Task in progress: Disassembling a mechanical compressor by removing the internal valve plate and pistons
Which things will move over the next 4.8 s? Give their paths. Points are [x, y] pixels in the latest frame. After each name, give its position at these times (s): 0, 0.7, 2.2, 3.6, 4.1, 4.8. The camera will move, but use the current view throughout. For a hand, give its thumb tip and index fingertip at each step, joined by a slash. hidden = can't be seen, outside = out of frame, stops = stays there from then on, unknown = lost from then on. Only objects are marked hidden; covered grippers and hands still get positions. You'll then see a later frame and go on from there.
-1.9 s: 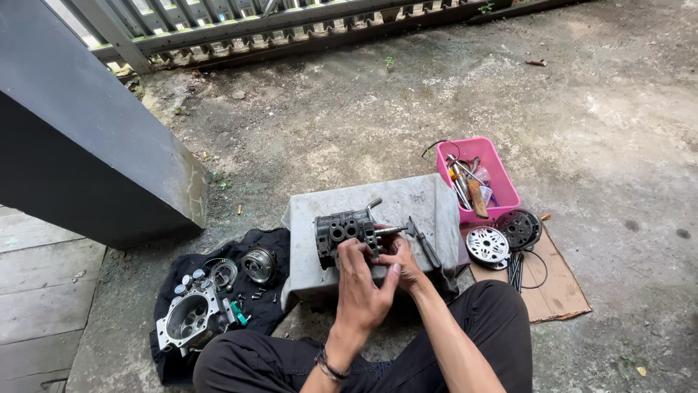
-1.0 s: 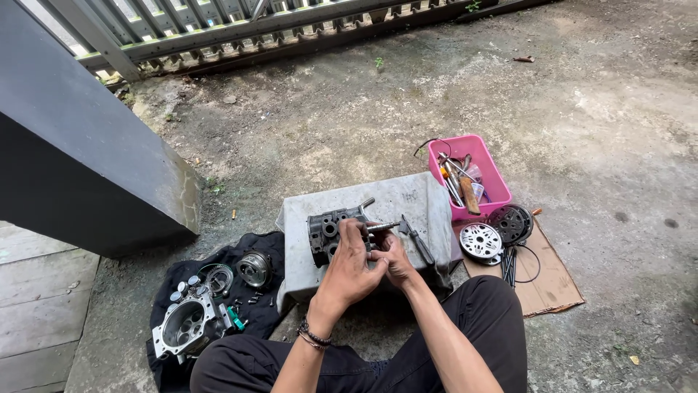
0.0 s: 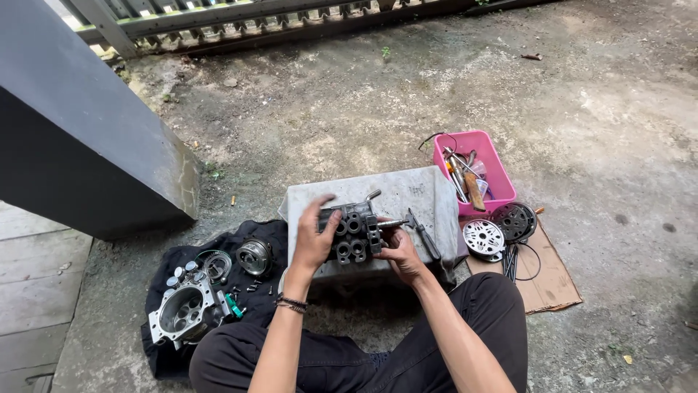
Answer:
dark metal compressor body with shaft: [350, 233] [347, 232] [344, 225] [343, 219] [352, 212] [346, 217]
black-handled screwdriver: [425, 237] [421, 237] [319, 251] [320, 244] [288, 248] [315, 250]
left hand: [341, 212]/[338, 199] [339, 207]/[345, 210] [333, 204]/[343, 211] stops
right hand: [368, 259]/[373, 220] [424, 250]/[429, 237] [343, 253]/[346, 242] [331, 250]/[344, 235] [300, 253]/[310, 240] [326, 255]/[328, 246]

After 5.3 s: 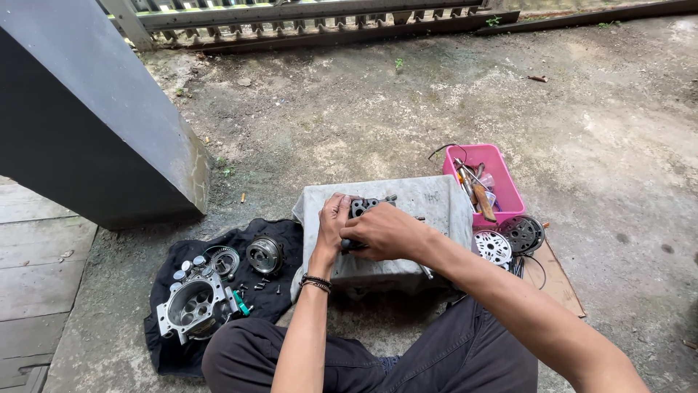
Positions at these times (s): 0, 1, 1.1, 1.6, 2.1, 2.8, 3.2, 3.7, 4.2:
dark metal compressor body with shaft: [363, 215] [364, 216] [365, 216] [362, 217] [361, 220] [362, 218] [364, 229] [364, 223] [365, 223]
black-handled screwdriver: [349, 245] [354, 237] [352, 246] [353, 228] [359, 226] [357, 232] [367, 213] [386, 227] [392, 230]
right hand: [354, 248]/[359, 240] [357, 246]/[364, 233] [360, 249]/[363, 242] [352, 242]/[363, 228] [357, 238]/[367, 228] [357, 243]/[364, 232] [357, 228]/[363, 213] [375, 233]/[372, 223] [381, 235]/[379, 226]

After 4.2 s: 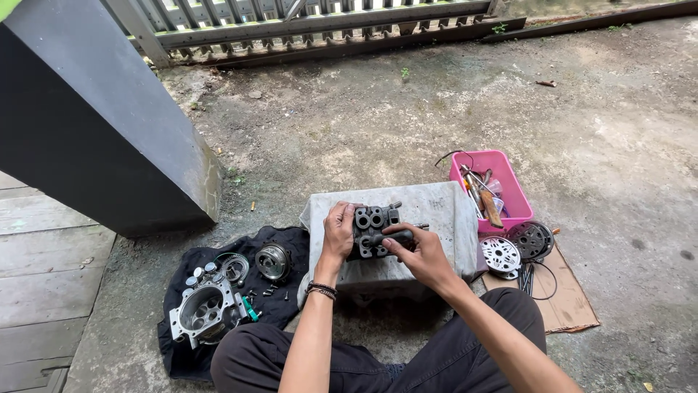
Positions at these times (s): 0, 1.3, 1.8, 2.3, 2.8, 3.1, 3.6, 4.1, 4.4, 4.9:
black-handled screwdriver: [396, 237] [392, 237] [390, 240] [392, 243] [393, 246] [390, 250] [403, 241] [411, 241] [405, 248] [392, 244]
left hand: [350, 206]/[363, 209] [349, 255]/[340, 248] [345, 256]/[337, 248] [346, 260]/[340, 249] [350, 260]/[343, 254] [350, 262]/[341, 250] stops
right hand: [386, 243]/[383, 233] [380, 239]/[383, 237] [380, 242]/[382, 240] [380, 245]/[381, 242] [382, 248]/[385, 246] [381, 258]/[383, 247] [393, 241]/[394, 246] [400, 246]/[402, 244] [392, 249]/[394, 246] [383, 253]/[383, 241]

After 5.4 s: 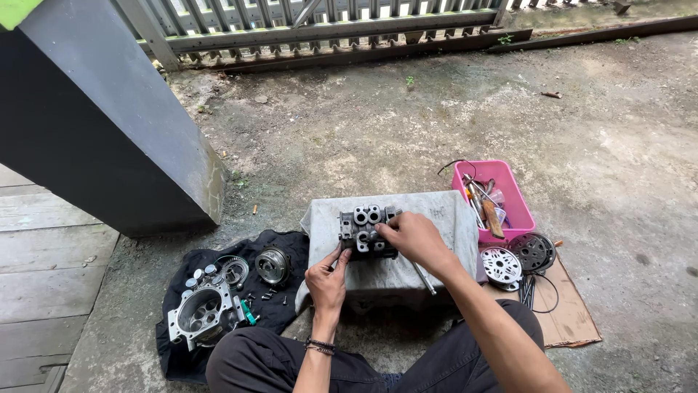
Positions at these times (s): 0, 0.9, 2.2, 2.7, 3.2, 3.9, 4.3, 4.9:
left hand: [349, 251]/[343, 245] [348, 244]/[344, 238] [347, 207]/[357, 207] [337, 211]/[355, 209] [340, 213]/[355, 209] [343, 217]/[355, 211] stops
right hand: [380, 229]/[388, 241] [376, 220]/[387, 225] [389, 213]/[398, 218] [379, 227]/[377, 217] [379, 228]/[380, 222] [381, 222]/[385, 217] [379, 222]/[382, 218] [384, 226]/[390, 220]

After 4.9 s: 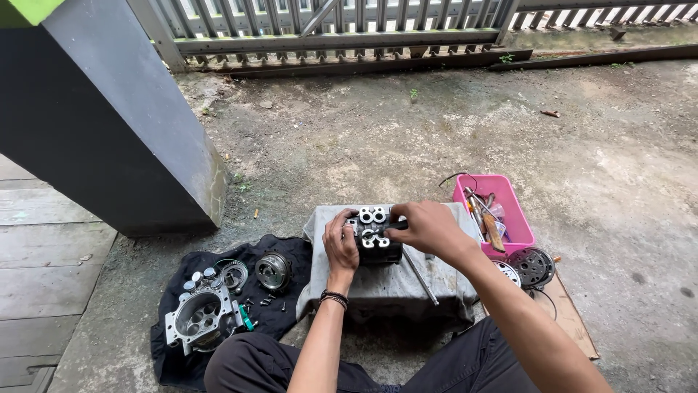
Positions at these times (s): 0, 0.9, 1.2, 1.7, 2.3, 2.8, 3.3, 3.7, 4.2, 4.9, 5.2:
black-handled screwdriver: [396, 225] [393, 216] [391, 221] [386, 221] [412, 210] [393, 218] [392, 218] [391, 221] [451, 213] [452, 250] [448, 250]
left hand: [349, 226]/[359, 215] [346, 227]/[359, 217] [345, 227]/[357, 216] [345, 226]/[356, 216] [347, 226]/[356, 215] [346, 227]/[357, 215] [346, 227]/[356, 215] [346, 226]/[355, 212] [358, 224]/[356, 212] [356, 238]/[350, 220] [357, 246]/[348, 225]
right hand: [390, 234]/[395, 227] [379, 230]/[380, 222] [378, 236]/[378, 226] [377, 230]/[380, 228] [401, 222]/[400, 219] [380, 232]/[382, 229] [379, 231]/[380, 227] [379, 223]/[383, 228] [459, 210]/[455, 211] [444, 259]/[449, 250] [442, 264]/[448, 249]

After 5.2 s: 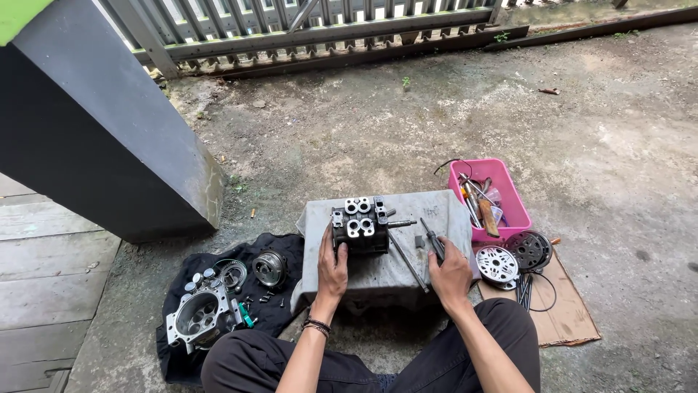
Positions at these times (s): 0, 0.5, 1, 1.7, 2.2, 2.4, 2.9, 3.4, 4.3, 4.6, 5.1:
left hand: [344, 242]/[335, 222] [343, 244]/[333, 231] [343, 247]/[335, 233] [343, 251]/[337, 238] [333, 254]/[335, 248] [344, 247]/[340, 244] [360, 210]/[349, 191] [370, 195]/[369, 196] [361, 174]/[361, 200] [361, 173]/[355, 206] [363, 174]/[351, 206]
right hand: [433, 255]/[439, 240] [418, 246]/[421, 232] [420, 242]/[425, 242] [420, 243]/[425, 245] [419, 247]/[424, 243] [418, 246]/[423, 242] [417, 245]/[421, 244] [392, 239]/[392, 236] [381, 225]/[378, 220] stops

